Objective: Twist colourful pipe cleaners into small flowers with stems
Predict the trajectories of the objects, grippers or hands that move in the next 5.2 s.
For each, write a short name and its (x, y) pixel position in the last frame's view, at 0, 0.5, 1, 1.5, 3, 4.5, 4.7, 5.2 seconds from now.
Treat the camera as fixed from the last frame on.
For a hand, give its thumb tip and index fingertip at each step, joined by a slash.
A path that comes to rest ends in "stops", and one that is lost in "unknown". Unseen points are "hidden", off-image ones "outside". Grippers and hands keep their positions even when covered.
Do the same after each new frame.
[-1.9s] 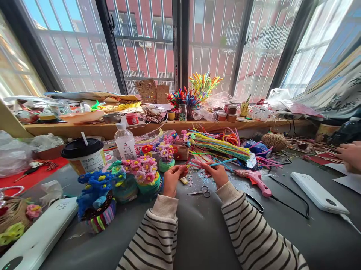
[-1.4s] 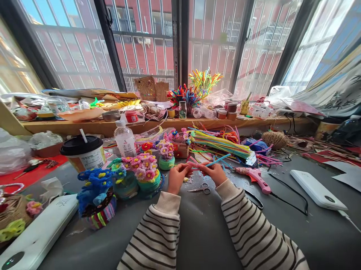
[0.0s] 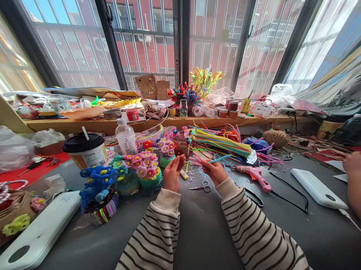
pink and blue pipe cleaner bunch: (205, 163) (207, 160) (203, 160) (186, 165) (196, 169) (199, 172) (199, 171) (194, 169)
left hand: (181, 158)/(184, 157) (182, 157)/(189, 156) (191, 161)/(192, 155) (187, 160)/(190, 160) (200, 169)/(197, 173) (203, 173)/(203, 175) (202, 173)/(201, 171) (195, 165)/(192, 164)
right hand: (203, 162)/(202, 163) (204, 160)/(204, 161) (204, 161)/(203, 161) (220, 151)/(210, 160) (204, 162)/(201, 165) (203, 166)/(204, 169) (204, 165)/(206, 166) (204, 163)/(205, 167)

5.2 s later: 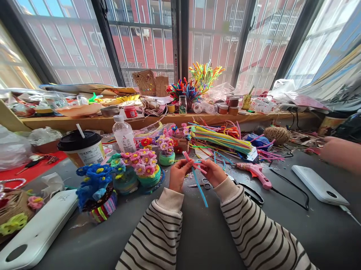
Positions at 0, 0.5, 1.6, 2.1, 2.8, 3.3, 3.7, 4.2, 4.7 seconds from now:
pink and blue pipe cleaner bunch: (193, 167) (194, 166) (205, 161) (198, 171) (198, 177) (199, 169) (200, 167) (201, 166) (199, 169)
left hand: (194, 163)/(192, 162) (195, 162)/(196, 165) (199, 166)/(201, 171) (193, 163)/(193, 164) (194, 163)/(196, 163) (191, 163)/(191, 163) (198, 168)/(196, 166) (198, 167)/(195, 164) (192, 164)/(193, 164)
right hand: (204, 161)/(205, 164) (195, 169)/(196, 169) (206, 157)/(207, 162) (197, 171)/(201, 176) (198, 178)/(203, 182) (199, 166)/(200, 171) (202, 165)/(204, 169) (203, 163)/(203, 168) (199, 167)/(200, 171)

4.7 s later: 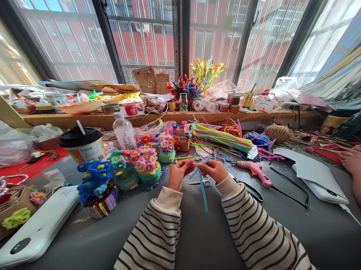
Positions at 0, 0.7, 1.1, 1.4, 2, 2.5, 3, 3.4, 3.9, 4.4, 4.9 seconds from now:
pink and blue pipe cleaner bunch: (199, 167) (199, 165) (198, 165) (198, 167) (192, 163) (195, 165) stops
left hand: (192, 161)/(193, 162) (194, 163)/(190, 160) (199, 166)/(192, 161) (200, 167)/(193, 161) (190, 161)/(185, 160) (195, 163)/(188, 161) (195, 164)/(189, 163) (194, 163)/(191, 162) (195, 164)/(189, 163) (194, 163)/(187, 163) (193, 163)/(186, 163)
right hand: (199, 165)/(200, 169) (204, 161)/(203, 163) (202, 163)/(203, 165) (203, 161)/(201, 164) (204, 160)/(203, 159) (204, 160)/(201, 164) (205, 158)/(205, 158) (201, 164)/(198, 164) (199, 164)/(202, 163) (200, 166)/(197, 163) (200, 167)/(196, 167)

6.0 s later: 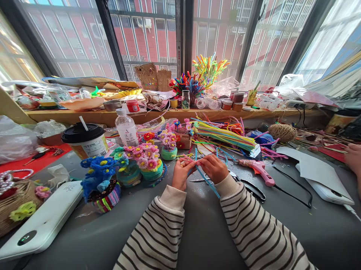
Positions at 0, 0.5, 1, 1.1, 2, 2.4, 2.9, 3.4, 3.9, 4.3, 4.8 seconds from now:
right hand: (201, 164)/(198, 164) (200, 164)/(202, 168) (202, 163)/(204, 167) (203, 163)/(202, 163) (198, 165)/(199, 167) (199, 164)/(201, 167) (200, 166)/(201, 170) (202, 165)/(203, 169) (200, 162)/(199, 166) (200, 162)/(198, 165) (201, 162)/(198, 162)

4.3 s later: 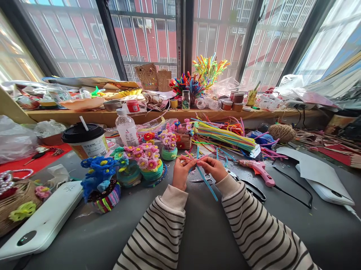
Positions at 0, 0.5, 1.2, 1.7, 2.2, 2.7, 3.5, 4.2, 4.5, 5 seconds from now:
left hand: (196, 160)/(188, 160) (196, 160)/(188, 159) (197, 161)/(188, 158) (203, 166)/(194, 162) (195, 160)/(188, 160) stops
right hand: (200, 163)/(198, 165) (201, 162)/(198, 163) (206, 157)/(203, 159) (207, 159)/(205, 162) (204, 164)/(203, 159) (205, 160)/(203, 159) (201, 165)/(196, 164) (201, 163)/(198, 162) (201, 161)/(201, 164) (203, 161)/(201, 163)

